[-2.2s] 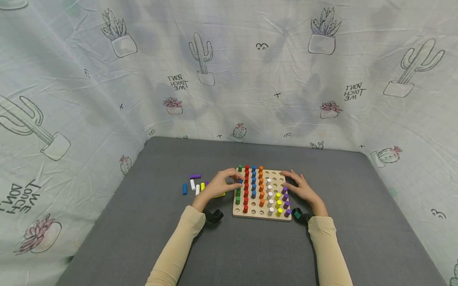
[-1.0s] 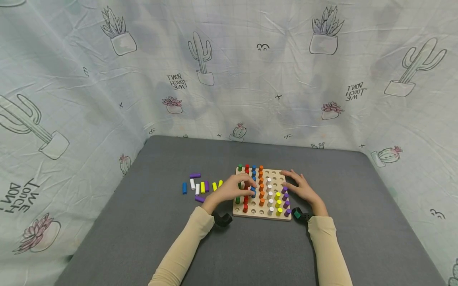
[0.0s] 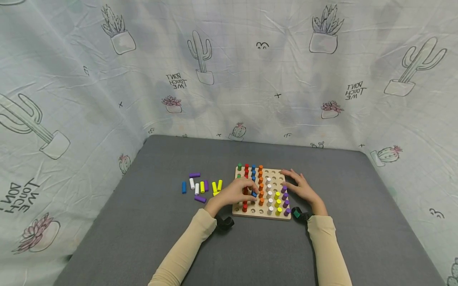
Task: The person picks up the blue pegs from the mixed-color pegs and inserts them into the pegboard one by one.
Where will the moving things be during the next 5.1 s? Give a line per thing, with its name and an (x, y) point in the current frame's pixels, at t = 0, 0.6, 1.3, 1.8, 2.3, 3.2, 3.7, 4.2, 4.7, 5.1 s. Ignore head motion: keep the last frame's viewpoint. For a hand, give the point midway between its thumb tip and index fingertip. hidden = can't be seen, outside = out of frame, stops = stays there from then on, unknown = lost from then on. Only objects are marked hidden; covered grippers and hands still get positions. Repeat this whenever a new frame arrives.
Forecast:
left hand: (255, 199) (255, 202) (254, 203) (254, 203) (254, 202) (239, 193) (229, 190) (221, 189) (213, 189) (205, 187)

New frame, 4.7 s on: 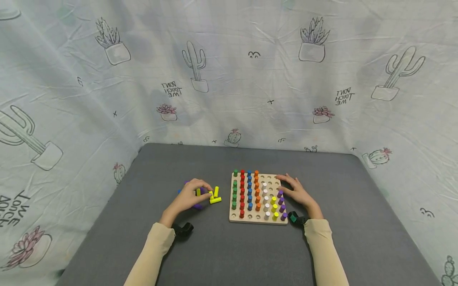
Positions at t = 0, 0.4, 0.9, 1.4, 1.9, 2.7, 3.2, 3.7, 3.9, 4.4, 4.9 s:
blue peg: (179, 191) (179, 191) (179, 191) (179, 191) (180, 193) (180, 191) (182, 186) (188, 184) (191, 184) (198, 182) (204, 181)
left hand: (209, 194) (201, 193) (189, 191) (182, 192) (179, 195) (177, 194) (178, 188) (185, 187) (187, 187) (194, 186) (202, 184)

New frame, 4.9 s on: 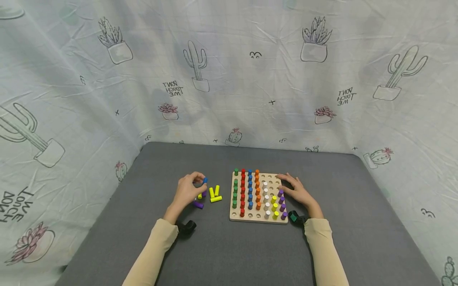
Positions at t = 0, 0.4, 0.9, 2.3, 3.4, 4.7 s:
blue peg: (205, 180) (211, 179) (218, 179) (231, 180) (242, 185) (251, 195)
left hand: (202, 184) (209, 182) (216, 182) (230, 183) (240, 188) (250, 198)

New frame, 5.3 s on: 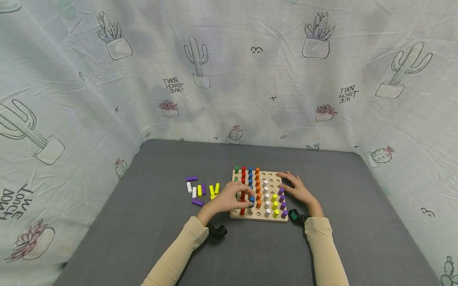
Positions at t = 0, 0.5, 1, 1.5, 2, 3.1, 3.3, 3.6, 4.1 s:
blue peg: (252, 199) (253, 202) (253, 204) (253, 206) (252, 208) (251, 210) stops

